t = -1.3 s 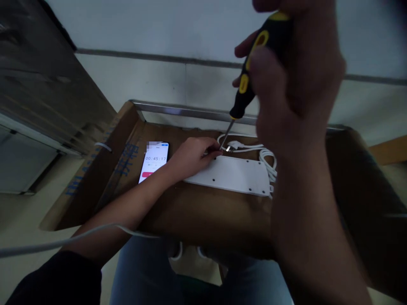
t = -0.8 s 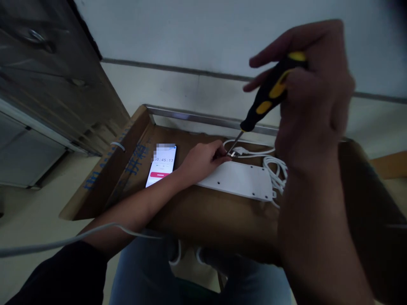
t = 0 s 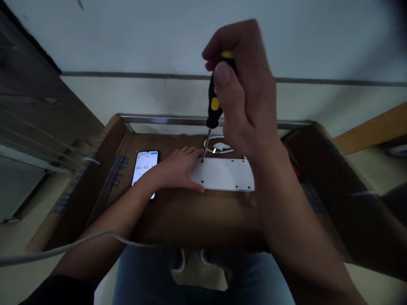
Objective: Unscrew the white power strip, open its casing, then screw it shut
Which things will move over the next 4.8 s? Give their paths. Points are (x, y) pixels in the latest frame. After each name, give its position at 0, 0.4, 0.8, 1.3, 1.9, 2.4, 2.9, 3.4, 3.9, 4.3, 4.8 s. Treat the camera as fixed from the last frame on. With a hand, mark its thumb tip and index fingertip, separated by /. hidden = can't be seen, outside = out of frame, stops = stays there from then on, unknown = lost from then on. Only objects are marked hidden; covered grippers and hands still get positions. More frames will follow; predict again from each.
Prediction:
black and yellow screwdriver: (216, 100) (228, 87) (223, 86) (214, 87) (215, 83) (208, 92) (241, 91) (225, 99) (226, 96) (232, 93) (229, 95)
left hand: (204, 192)/(206, 155) (204, 191)/(204, 158) (205, 189)/(204, 160) (206, 188)/(206, 159) (204, 151)/(200, 151) (201, 186)/(205, 154) (198, 190)/(200, 158) (198, 191)/(199, 159) (200, 165)/(198, 149) (201, 169)/(202, 157) (207, 156)/(204, 157)
right hand: (222, 65)/(203, 63) (202, 74)/(212, 76) (203, 73)/(234, 67) (188, 86)/(217, 69) (184, 63)/(210, 71) (182, 86)/(207, 75) (218, 87)/(243, 71) (218, 93)/(215, 68) (230, 84)/(218, 72) (205, 101)/(243, 93) (213, 103)/(230, 74)

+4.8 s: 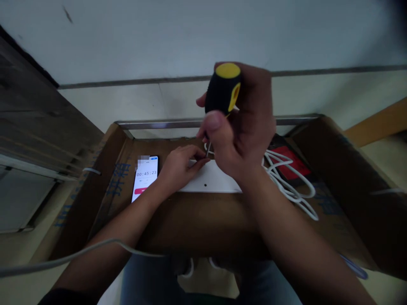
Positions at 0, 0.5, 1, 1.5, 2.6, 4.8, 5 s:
black and yellow screwdriver: (221, 97) (233, 97) (212, 102) (221, 93) (222, 100) hidden (229, 122)
left hand: (207, 159)/(204, 160) (204, 193)/(204, 162) (207, 161)/(206, 161) (211, 195)/(207, 162) (194, 198)/(198, 165) (220, 189)/(213, 183) (217, 188)/(213, 184)
right hand: (203, 109)/(221, 75) (198, 97)/(246, 102) (224, 111)/(202, 61) (213, 102)/(219, 60) (202, 106)/(231, 68) unknown

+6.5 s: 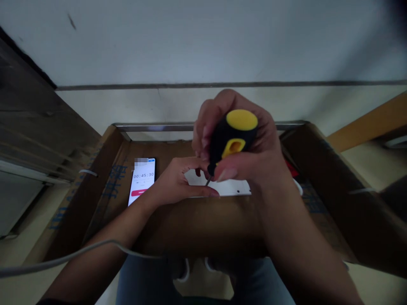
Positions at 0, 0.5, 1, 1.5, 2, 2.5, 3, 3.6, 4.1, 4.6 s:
black and yellow screwdriver: (229, 142) (228, 145) (227, 142) (223, 154) (231, 140) (230, 139) (234, 140) (228, 139) (218, 132) (217, 130)
left hand: (219, 192)/(213, 183) (216, 191)/(210, 183) (216, 188)/(211, 184) (214, 192)/(208, 185) (216, 184)/(206, 180) (196, 201)/(203, 166) (216, 190)/(207, 186) (203, 200)/(208, 165) (202, 201)/(205, 167) (181, 167)/(193, 162)
right hand: (200, 170)/(212, 139) (213, 167)/(214, 137) (226, 158)/(204, 142) (247, 146)/(201, 142) (227, 165)/(202, 142) (197, 174)/(240, 144) (238, 155)/(197, 121) (185, 139)/(206, 140) (175, 138)/(202, 133) (185, 120)/(207, 125)

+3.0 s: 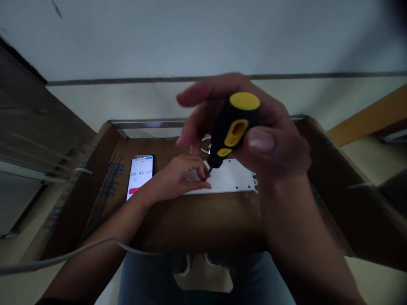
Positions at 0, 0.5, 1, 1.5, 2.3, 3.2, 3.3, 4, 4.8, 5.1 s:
black and yellow screwdriver: (230, 131) (225, 132) (214, 125) (212, 122) (121, 137) (70, 158) (59, 163) (89, 152) (81, 156) (67, 159)
left hand: (214, 187)/(206, 183) (201, 197)/(206, 161) (200, 198)/(204, 163) (179, 164)/(191, 158) unknown
right hand: (234, 147)/(191, 112) (179, 133)/(202, 134) (168, 132)/(197, 127) (178, 112)/(203, 119) (92, 166)/(90, 116) unknown

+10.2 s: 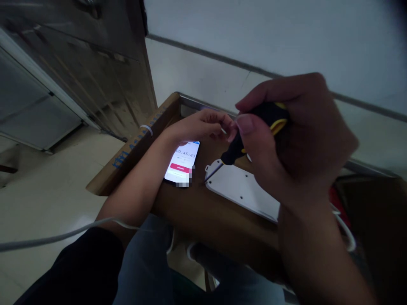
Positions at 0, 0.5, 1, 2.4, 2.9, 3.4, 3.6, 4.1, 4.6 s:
black and yellow screwdriver: (245, 138) (295, 117) (348, 95) (304, 90) (299, 87) (314, 79) (321, 81) (307, 88) (326, 82)
left hand: (223, 131)/(232, 134) (221, 134)/(235, 131) (221, 138)/(234, 138) (241, 155)/(233, 147) (247, 152)/(231, 142) (250, 156)/(235, 147) (253, 152)/(235, 143) (256, 144)/(236, 136) (250, 143)/(233, 135)

